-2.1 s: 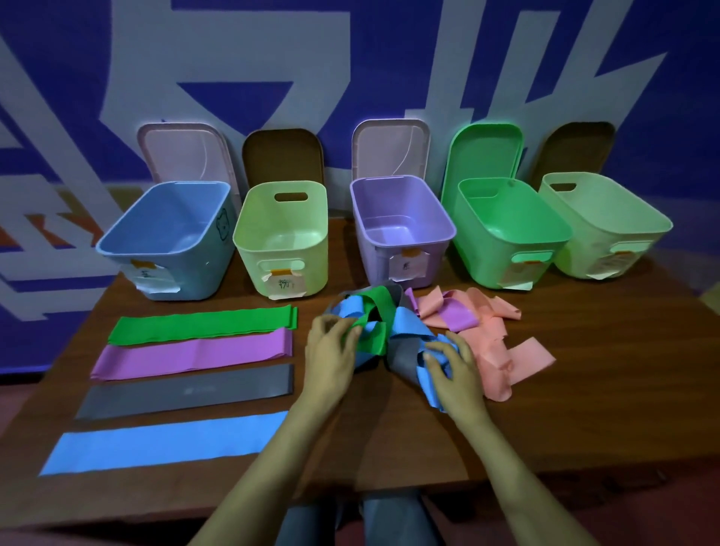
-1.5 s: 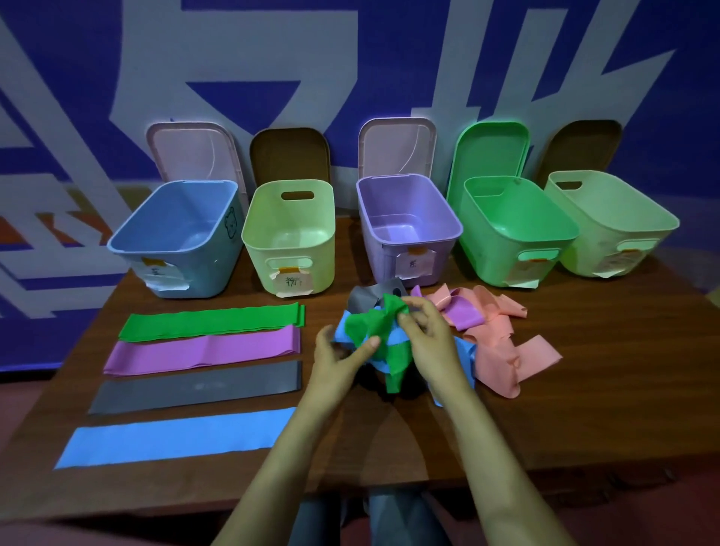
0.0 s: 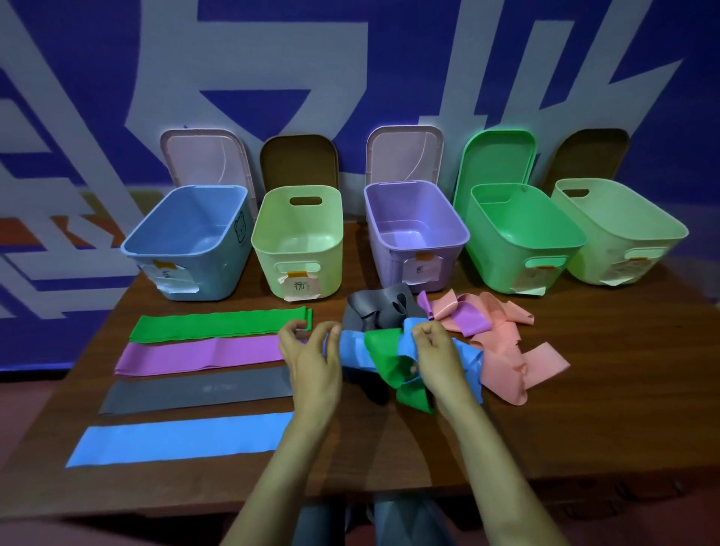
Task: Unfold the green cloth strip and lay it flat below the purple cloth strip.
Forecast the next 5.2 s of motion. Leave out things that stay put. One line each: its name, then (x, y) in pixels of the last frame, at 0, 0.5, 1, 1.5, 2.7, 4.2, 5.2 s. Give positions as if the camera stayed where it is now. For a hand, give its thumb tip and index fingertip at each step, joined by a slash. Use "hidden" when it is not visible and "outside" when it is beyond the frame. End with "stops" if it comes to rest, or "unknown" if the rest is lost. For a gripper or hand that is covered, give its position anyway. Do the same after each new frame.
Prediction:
green cloth strip: (394, 362) (381, 337) (370, 351) (371, 328) (402, 344) (437, 307) (436, 229)
blue cloth strip: (358, 349) (401, 339) (388, 338) (394, 347) (393, 378) stops
left hand: (336, 327)/(341, 326) (339, 327)/(342, 333) (370, 348)/(349, 322) (315, 317)/(321, 323) (362, 297)/(364, 308) (411, 264)/(410, 256) (377, 264)/(373, 250)
right hand: (415, 329)/(410, 338) (430, 321)/(427, 314) (413, 317)/(401, 309) (428, 322)/(429, 316) (411, 331)/(402, 317) (431, 246)/(440, 267) (478, 185)/(476, 219)

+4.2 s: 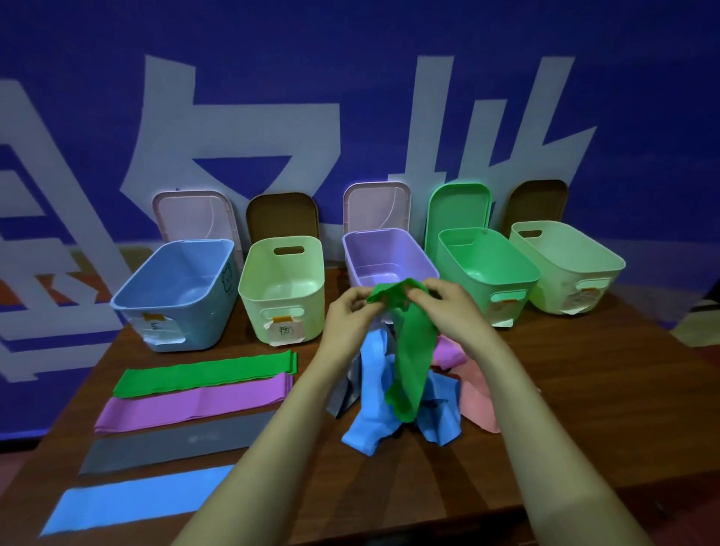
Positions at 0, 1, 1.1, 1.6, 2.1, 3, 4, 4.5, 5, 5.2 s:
green cloth strip: (412, 341) (405, 271) (403, 272) (374, 341) (391, 305) (385, 290) (359, 312) (296, 348) (218, 349) (206, 349)
left hand: (386, 303)/(384, 296) (355, 305)/(351, 292) (354, 302)/(347, 282) (380, 292)/(390, 316) (363, 277)/(363, 267) (367, 354)/(366, 345) (300, 336)/(290, 317) (237, 370)/(223, 367) (157, 360)/(145, 354) (141, 364)/(123, 352)
right hand: (402, 287)/(411, 305) (435, 234)/(439, 261) (428, 237)/(431, 263) (399, 259)/(396, 270) (397, 284)/(390, 278) (406, 219)/(391, 214) (447, 266)/(439, 259) (386, 302)/(371, 301) (311, 325)/(303, 325) (295, 331)/(288, 331)

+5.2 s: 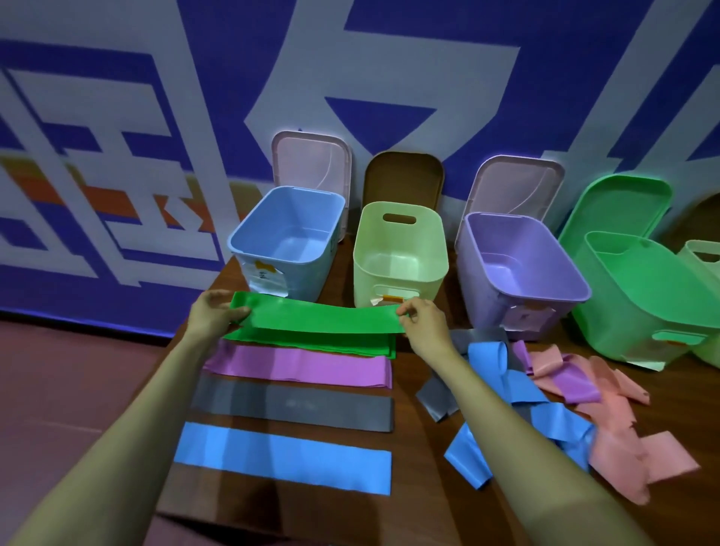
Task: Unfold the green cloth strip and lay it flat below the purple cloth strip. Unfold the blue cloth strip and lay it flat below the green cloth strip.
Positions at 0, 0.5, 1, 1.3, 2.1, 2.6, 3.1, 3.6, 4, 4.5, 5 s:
green cloth strip: (319, 319) (308, 334) stops
blue cloth strip: (486, 377) (486, 377) (486, 377) (486, 377) (505, 390) (535, 411) (531, 428) (534, 412) (537, 430) (576, 399) (594, 310)
left hand: (248, 313)/(231, 296) (241, 320)/(222, 309) (236, 323)/(215, 309) (245, 324)/(240, 328) (527, 445)/(498, 380) (527, 414)/(532, 410) (506, 392)/(503, 400) (520, 401)/(514, 382) (528, 404)/(528, 381) (514, 371)/(497, 343) (548, 344)/(536, 341)
right hand: (404, 316)/(397, 314) (384, 338)/(377, 339) (383, 335)/(378, 337) (386, 335)/(377, 329) (533, 426)/(545, 388) (551, 430)/(553, 392) (541, 410)/(547, 387) (530, 399)/(530, 388) (521, 379)/(519, 382) (566, 331)/(565, 328) (615, 207)/(622, 204)

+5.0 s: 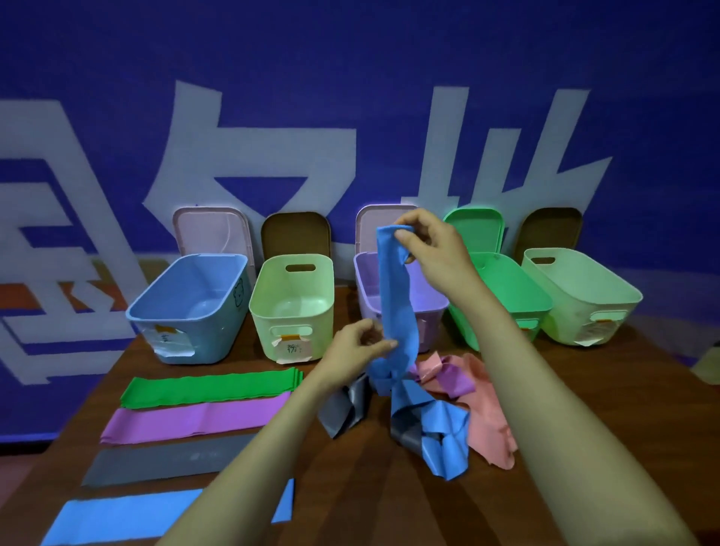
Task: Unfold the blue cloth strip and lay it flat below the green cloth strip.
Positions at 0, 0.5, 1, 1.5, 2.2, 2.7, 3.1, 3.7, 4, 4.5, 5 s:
blue cloth strip: (396, 306) (379, 282) (379, 286) (407, 297) (390, 299) (323, 355) (231, 444) (171, 512) (168, 514) (169, 520) (182, 506)
left hand: (397, 344)/(387, 343) (360, 247)/(354, 249) (352, 310)/(351, 307) (375, 345)/(368, 333) (400, 355)/(393, 344) (271, 388)/(260, 382) (154, 445)/(132, 423) (72, 510)/(82, 491) (71, 518)/(83, 498) (69, 533)/(71, 516) (259, 476)/(251, 466)
right hand: (398, 232)/(395, 229) (409, 254)/(402, 250) (434, 238)/(413, 238) (419, 243)/(399, 246) (410, 227)/(394, 225) (409, 307)/(398, 301) (338, 412)/(334, 410) (284, 506)/(281, 497) (280, 507)/(280, 501) (286, 516)/(285, 505) (324, 460)/(327, 439)

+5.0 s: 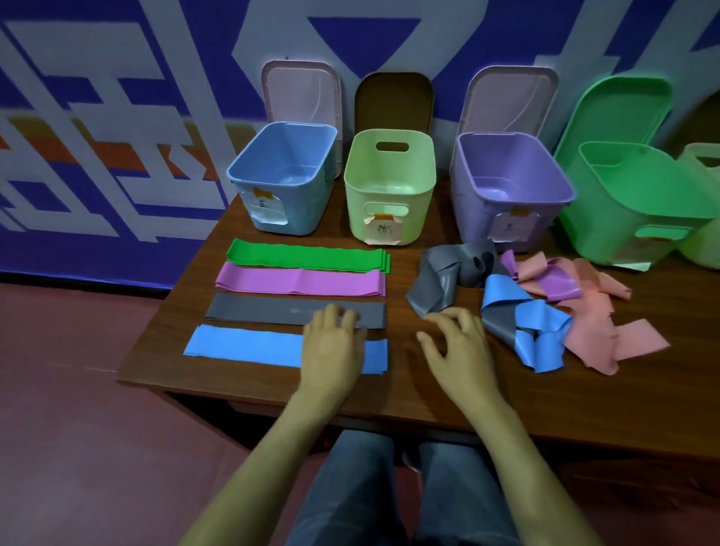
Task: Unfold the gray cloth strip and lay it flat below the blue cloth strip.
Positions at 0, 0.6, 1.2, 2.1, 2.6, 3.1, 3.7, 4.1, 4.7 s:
gray cloth strip: (439, 276) (458, 263) (473, 233) (508, 198) (496, 189) (462, 225) (497, 189) (530, 127) (456, 162)
left hand: (357, 336)/(350, 326) (464, 287)/(457, 247) (456, 240)/(462, 225) (477, 227)/(460, 199) (468, 151)/(468, 143) (472, 184)/(467, 149) (516, 173)/(515, 124) (556, 136)/(553, 127) (385, 203)/(382, 197)
right hand: (422, 332)/(425, 315) (506, 300)/(520, 262) (496, 301)/(489, 275) (561, 174)/(551, 141) (562, 190)/(550, 164) (493, 216)/(496, 196) (539, 92)/(543, 91) outside (583, 109)/(586, 112)

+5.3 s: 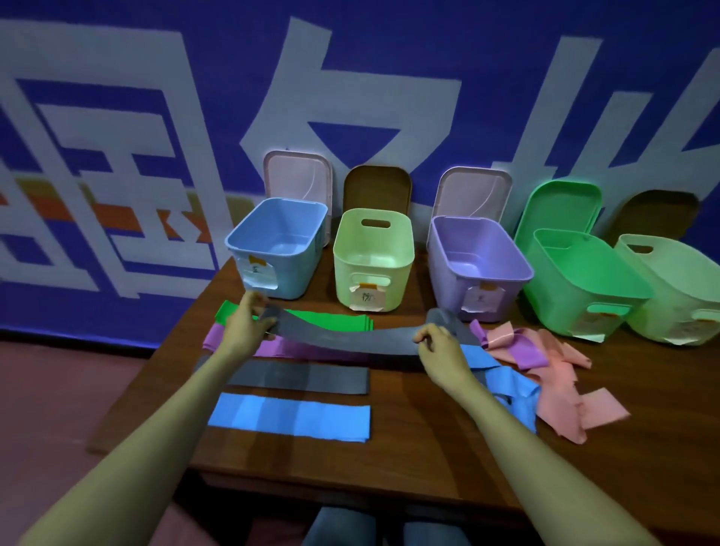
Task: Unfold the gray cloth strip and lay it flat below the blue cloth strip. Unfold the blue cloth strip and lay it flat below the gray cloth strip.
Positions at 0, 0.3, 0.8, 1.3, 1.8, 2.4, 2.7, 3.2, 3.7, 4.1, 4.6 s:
gray cloth strip: (341, 338) (299, 359) (282, 376) (284, 377) (289, 377) (274, 374) stops
blue cloth strip: (512, 388) (512, 388) (512, 388) (512, 388) (512, 388) (493, 383) (489, 377) (470, 369) (448, 381) (417, 355) (421, 344)
gray cloth strip: (452, 325) (452, 325) (452, 325) (452, 325) (452, 325) (452, 325) (479, 394) (475, 378) (426, 369) (433, 374) (450, 356)
left hand: (268, 321)/(266, 305) (216, 348)/(229, 342) (194, 368)/(206, 363) (196, 370)/(198, 365) (244, 372)/(232, 363) (469, 391)/(457, 355) (473, 382)/(459, 349) (446, 346)/(445, 349) (393, 326)/(391, 327) (410, 337)/(409, 331) (411, 327)/(399, 324)
right hand: (426, 344)/(416, 342) (377, 364)/(370, 364) (355, 379)/(351, 379) (354, 382)/(354, 377) (366, 377)/(365, 365) (501, 389)/(515, 360) (499, 398)/(501, 382) (465, 373)/(476, 361) (493, 334)/(484, 339) (428, 370)/(431, 357) (451, 343)/(444, 333)

